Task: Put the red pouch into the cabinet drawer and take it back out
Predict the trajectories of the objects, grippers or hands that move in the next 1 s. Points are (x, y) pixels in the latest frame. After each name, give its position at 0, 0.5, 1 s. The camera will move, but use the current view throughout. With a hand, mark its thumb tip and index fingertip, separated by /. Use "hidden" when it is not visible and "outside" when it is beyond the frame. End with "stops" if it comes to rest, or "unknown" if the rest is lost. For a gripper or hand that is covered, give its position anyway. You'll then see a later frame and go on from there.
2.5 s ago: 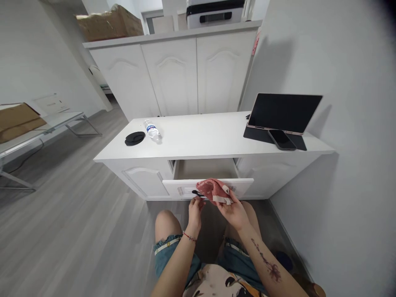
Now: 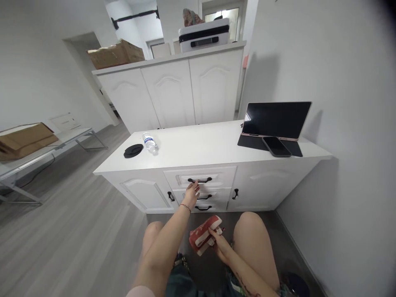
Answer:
red and white cloth pouch: (205, 234) (210, 244) (208, 246)
left hand: (199, 180)/(195, 186) (201, 231)/(205, 235) (194, 233)/(201, 236)
right hand: (208, 228)/(207, 229) (213, 235)/(212, 231) (218, 233)/(213, 235)

